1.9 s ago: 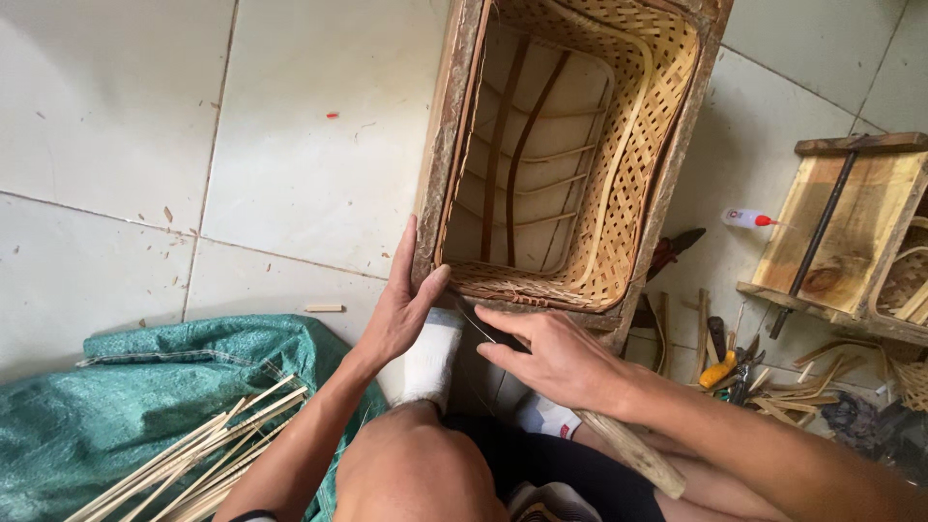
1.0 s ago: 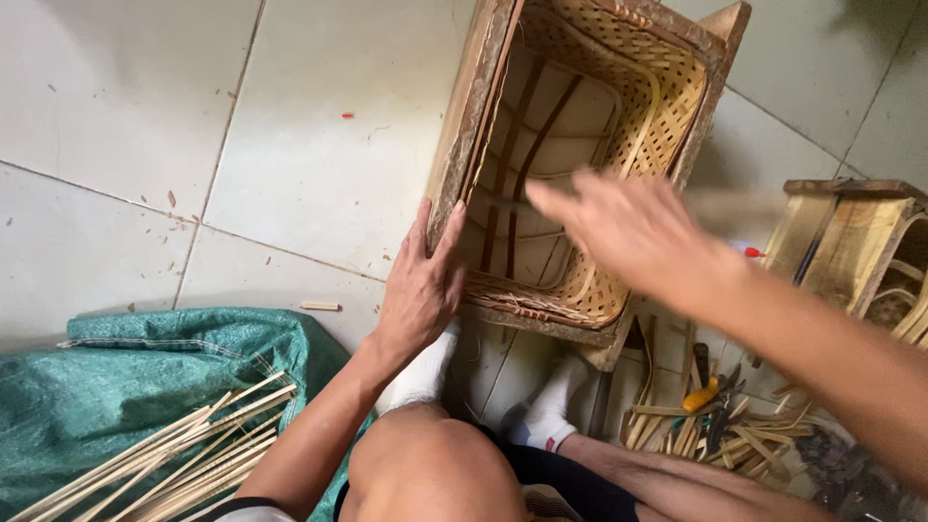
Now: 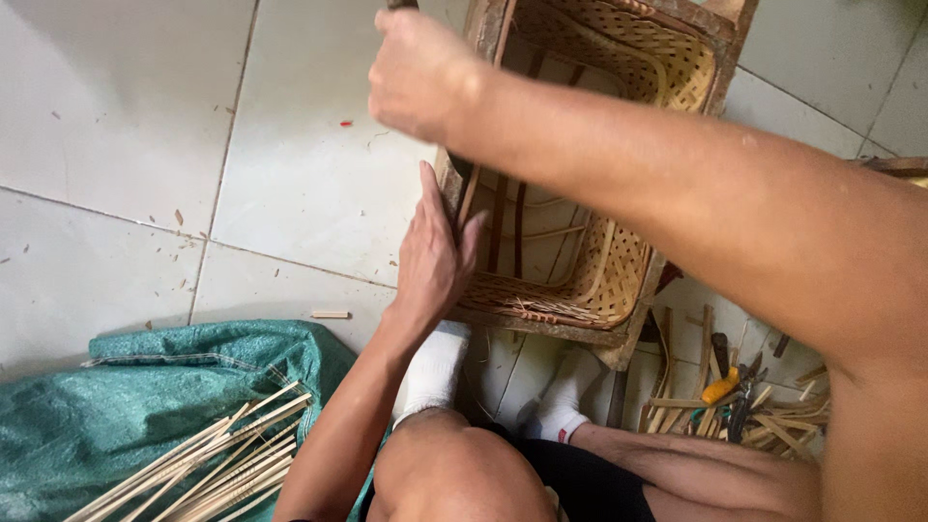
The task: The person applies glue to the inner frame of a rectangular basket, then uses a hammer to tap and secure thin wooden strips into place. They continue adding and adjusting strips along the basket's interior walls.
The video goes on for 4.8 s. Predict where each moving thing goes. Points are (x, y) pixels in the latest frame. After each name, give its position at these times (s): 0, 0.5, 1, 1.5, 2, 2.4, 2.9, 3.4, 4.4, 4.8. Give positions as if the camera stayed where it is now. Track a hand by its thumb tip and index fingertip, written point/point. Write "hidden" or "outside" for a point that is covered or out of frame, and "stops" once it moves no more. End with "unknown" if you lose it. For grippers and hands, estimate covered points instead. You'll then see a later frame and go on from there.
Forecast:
woven basket in wooden mould: (594, 160) (576, 169) (550, 164) (567, 174) (540, 167) (531, 181) (550, 181) (570, 162) stops
knife with long wooden handle: (428, 87) (589, 211) (738, 326) (716, 328) (693, 340) (681, 346) stops
left hand: (476, 224)/(414, 166) (458, 224)/(429, 175) (469, 156)/(430, 110) (548, 313)/(578, 270) (491, 338)/(518, 310) (500, 335)/(517, 300) (530, 339)/(536, 309) (232, 318)/(220, 307) (195, 446)/(194, 447) (168, 423)/(194, 421)
right hand: (422, 105)/(445, 102) (498, 57)/(524, 86) (711, 248)/(700, 244) (715, 285)/(711, 282) (669, 281)/(726, 255) (623, 173)/(661, 151) (621, 206)/(639, 189) (609, 406)/(621, 388) (574, 364)/(584, 368) (626, 340)/(636, 340)

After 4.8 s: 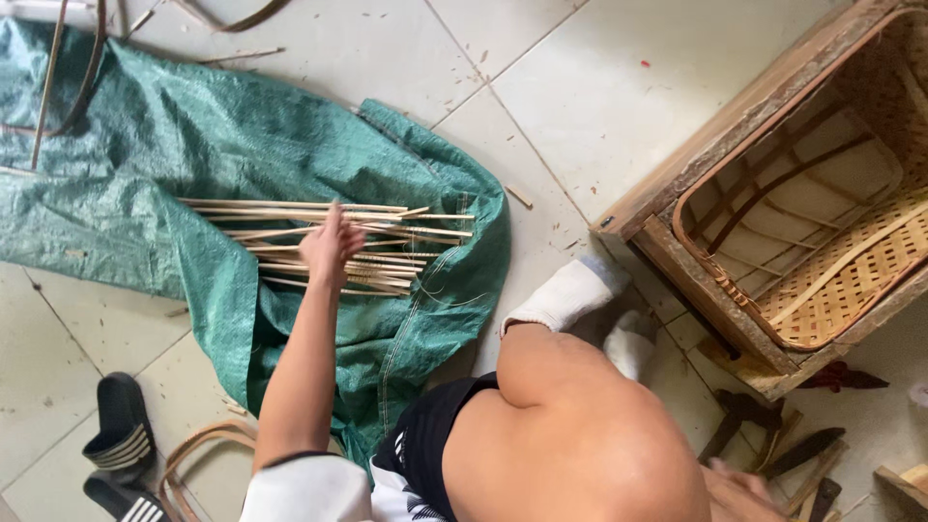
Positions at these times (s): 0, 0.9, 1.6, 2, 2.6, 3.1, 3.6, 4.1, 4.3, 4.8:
long pale bamboo rim strip: hidden (325, 195) (604, 240) (630, 388) (564, 398) (740, 304) (687, 313) (663, 349) (720, 400) (647, 326)
left hand: (340, 199)/(350, 215) (379, 181)/(386, 177) (386, 161)/(390, 161) (463, 5)/outside (601, 186)/(610, 153) (852, 129)/outside (739, 145)/(815, 83) (636, 322)/(620, 298) (703, 390)/(682, 376) (700, 407)/(698, 398)
right hand: (719, 436)/(725, 447) (832, 341)/(834, 329) unknown

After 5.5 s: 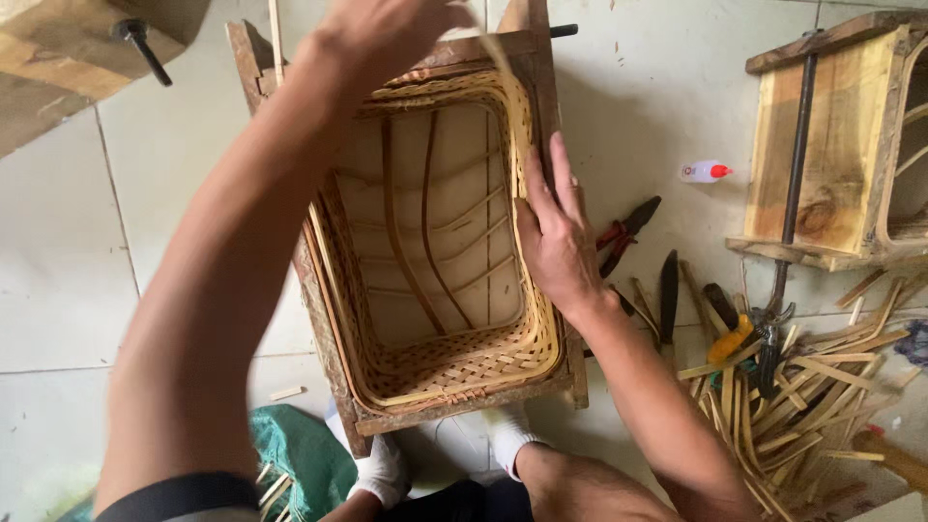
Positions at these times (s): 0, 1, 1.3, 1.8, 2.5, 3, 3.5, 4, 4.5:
long pale bamboo rim strip: (461, 389) (458, 392) (457, 392) (457, 390) (457, 386) (442, 403) (406, 402) (411, 394) (411, 390)
left hand: (449, 18)/(444, 8) (419, 119)/(411, 77) (475, 95)/(443, 8) (478, 96)/(442, 18) (421, 71)/outside (441, 101)/(428, 83) (404, 96)/(390, 83) (397, 87)/(384, 73) (413, 84)/(410, 70)
right hand: (517, 204)/(526, 148) (519, 123)/(533, 93) (521, 111)/(570, 64) (491, 115)/(578, 35) (507, 109)/(521, 77) (488, 120)/(509, 87) (690, 381)/(692, 367) (643, 354)/(649, 341) (655, 398)/(658, 388)

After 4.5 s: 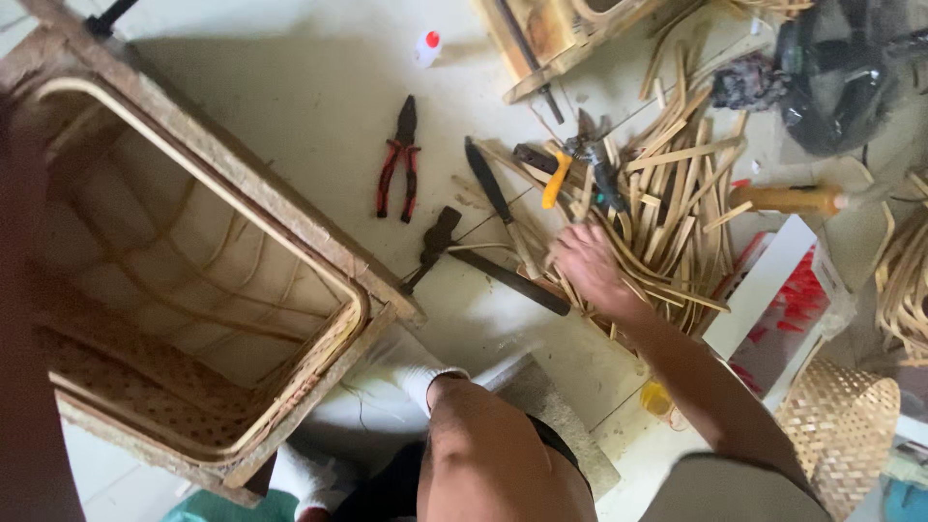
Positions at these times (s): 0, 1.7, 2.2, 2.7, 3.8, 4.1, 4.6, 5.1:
long pale bamboo rim strip: (302, 389) hidden hidden hidden (291, 376) (345, 315) (328, 332) (320, 333)
short bowed bamboo strip: (536, 258) (263, 180) (246, 173) (142, 170) stops
right hand: (554, 260)/(552, 250) (162, 62)/(144, 33) (155, 103)/(145, 72) (152, 118)/(129, 59) (249, 358)/(237, 344) (263, 402)/(270, 385) (230, 342)/(209, 323) outside

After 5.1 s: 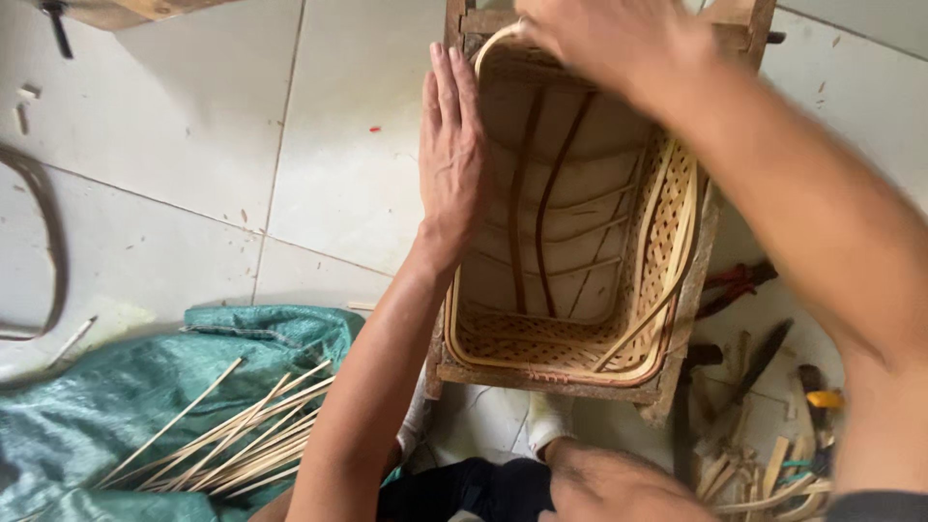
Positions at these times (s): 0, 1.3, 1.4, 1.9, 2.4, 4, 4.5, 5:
long pale bamboo rim strip: (551, 371) (506, 357) (578, 372) (549, 374) (545, 372) (535, 387) (493, 381) (488, 377)
snips with yellow and black handles: (826, 402) (826, 402) (826, 402) (826, 402) (826, 402) (826, 402) (826, 402) (829, 423)
left hand: (440, 136)/(453, 56) (484, 76)/(452, 38) (483, 77)/(455, 53) (466, 84)/(443, 66) (460, 80)/(425, 18) (517, 71)/(550, 63) (488, 70)/(489, 73) (492, 62)/(488, 71)
right hand: (529, 42)/(556, 33) (491, 306)/(479, 277) (489, 382)/(473, 329) (487, 341)/(511, 349) (489, 341)/(511, 339) unknown

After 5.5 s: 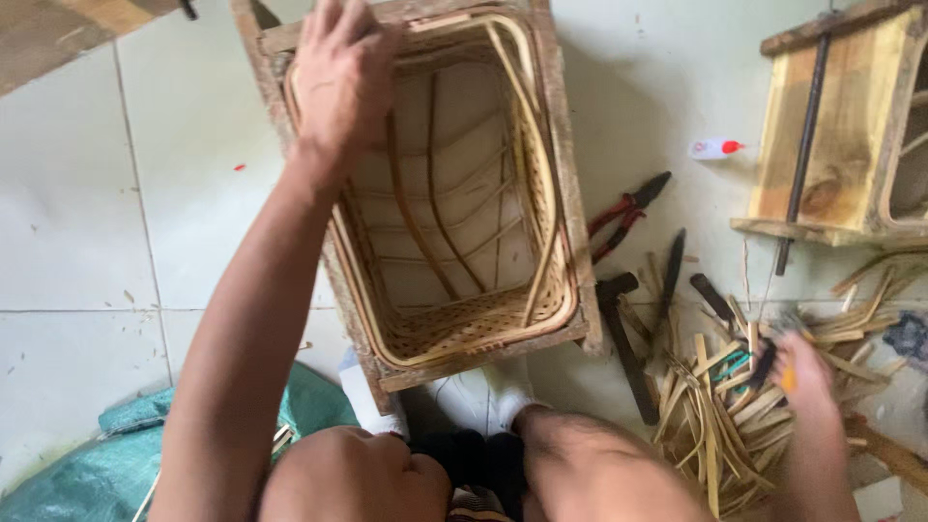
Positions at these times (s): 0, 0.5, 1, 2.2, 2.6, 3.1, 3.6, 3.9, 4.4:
short bowed bamboo strip: (551, 167) (551, 167) (551, 167) (551, 167) (551, 167) (551, 167) (551, 167) (551, 167) (553, 193)
snips with yellow and black handles: (776, 355) (753, 274) (473, 177) (458, 128) (459, 125) (442, 127) (617, 99) (601, 107) (609, 96)
left hand: (377, 56)/(395, 43) (375, 46)/(392, 37) (384, 50)/(399, 41) (387, 66)/(406, 33) (389, 67)/(405, 31) (376, 69)/(403, 37) (390, 62)/(413, 31) (389, 41)/(416, 30) (402, 40)/(430, 8)
right hand: (774, 327)/(772, 328) (724, 270)/(734, 207) (449, 196)/(450, 165) (439, 151)/(449, 145) (438, 145)/(446, 134) (428, 154)/(439, 158) (594, 111)/(643, 77) (622, 122)/(618, 78) (502, 91)/(513, 44)

